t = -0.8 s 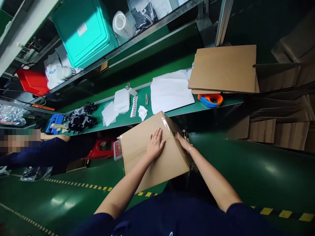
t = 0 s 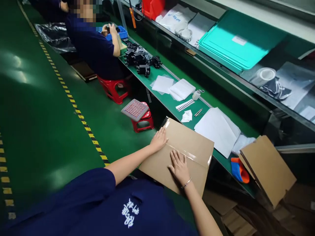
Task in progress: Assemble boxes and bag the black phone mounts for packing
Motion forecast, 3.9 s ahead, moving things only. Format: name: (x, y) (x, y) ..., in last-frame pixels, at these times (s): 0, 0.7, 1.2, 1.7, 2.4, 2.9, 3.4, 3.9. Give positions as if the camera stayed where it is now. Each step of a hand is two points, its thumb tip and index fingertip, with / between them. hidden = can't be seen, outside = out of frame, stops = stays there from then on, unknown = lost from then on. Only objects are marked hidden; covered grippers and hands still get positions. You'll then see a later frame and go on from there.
brown cardboard box: (178, 156) (171, 156) (168, 158) (168, 156) (172, 152) (172, 158) (155, 175) (175, 157)
left hand: (166, 137)/(166, 128) (131, 170)/(128, 162) (141, 162)/(144, 157) (138, 158)/(142, 153) (155, 139)/(158, 135) (144, 148)/(148, 146) unknown
right hand: (168, 164)/(169, 151) (171, 118)/(172, 115) (165, 120)/(167, 119) (163, 114)/(166, 115) (175, 141)/(179, 133) (196, 149)/(200, 145) (201, 193)/(187, 190) (198, 188)/(191, 178)

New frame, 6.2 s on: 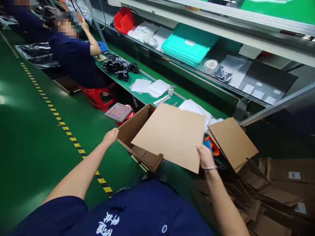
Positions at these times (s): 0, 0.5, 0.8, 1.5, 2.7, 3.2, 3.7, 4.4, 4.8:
brown cardboard box: hidden (140, 132) (145, 135) (149, 140) (146, 138) (148, 140) (145, 142) (146, 136) (146, 136)
flat cardboard liner sheet: (171, 136) (155, 139) (148, 136) (149, 142) (150, 143) (151, 144) (150, 144) (160, 130) (160, 130)
white foam sheet: (196, 109) (196, 109) (196, 109) (196, 109) (196, 109) (196, 109) (196, 109) (191, 116) (191, 116)
right hand: (198, 146)/(198, 147) (166, 148)/(167, 149) (154, 141)/(156, 143) (167, 149)/(165, 145) (169, 148)/(164, 147) (171, 149)/(165, 149) (169, 149)/(166, 148) (174, 118)/(174, 119) (178, 117)/(179, 119)

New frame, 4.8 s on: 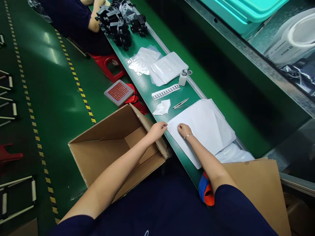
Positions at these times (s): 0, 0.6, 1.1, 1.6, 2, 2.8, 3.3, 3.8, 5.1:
white foam sheet: (197, 131) (197, 132) (197, 131) (198, 130) (198, 130) (199, 132) (196, 132) (192, 122) (143, 144)
left hand: (165, 127)/(168, 126) (165, 124)/(167, 126) (173, 128)/(172, 129) (173, 127)/(173, 130) (173, 127)/(174, 130) (172, 126)/(170, 125) (190, 128)/(189, 126) (171, 106)/(175, 99) (123, 138)/(121, 138)
right hand: (177, 127)/(177, 129) (172, 127)/(173, 128) (177, 128)/(175, 129) (177, 127)/(175, 129) (177, 128)/(175, 128) (187, 126)/(187, 127) (197, 128)/(193, 130) (199, 153)/(194, 150) (140, 166)/(138, 163)

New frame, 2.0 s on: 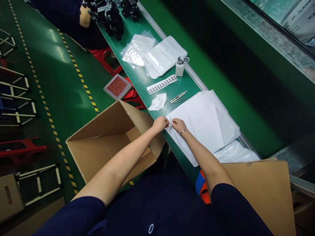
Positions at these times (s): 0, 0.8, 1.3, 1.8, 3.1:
white foam sheet: (197, 126) (197, 129) (195, 129) (183, 123) (136, 140)
left hand: (168, 123)/(169, 127) (167, 122)/(165, 122) (185, 125)/(184, 122) (152, 103)/(158, 95) (121, 134)/(120, 134)
right hand: (173, 124)/(171, 125) (182, 123)/(182, 124) (192, 125)/(189, 127) (189, 155)/(185, 151) (131, 165)/(130, 161)

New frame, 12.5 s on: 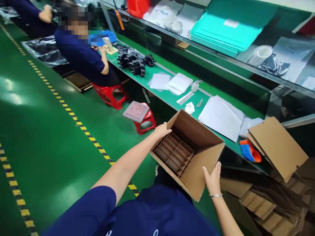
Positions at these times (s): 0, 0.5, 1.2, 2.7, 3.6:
brown cardboard box: (187, 154) (179, 151) (182, 157) (181, 157) (178, 146)
left hand: (170, 129)/(167, 125) (156, 123)/(155, 124) (163, 138)/(166, 135) (144, 118)/(146, 118) (155, 97)/(159, 102)
right hand: (203, 168)/(212, 161) (206, 168)/(210, 167) (205, 167)/(208, 166) (160, 136)/(159, 138) unknown

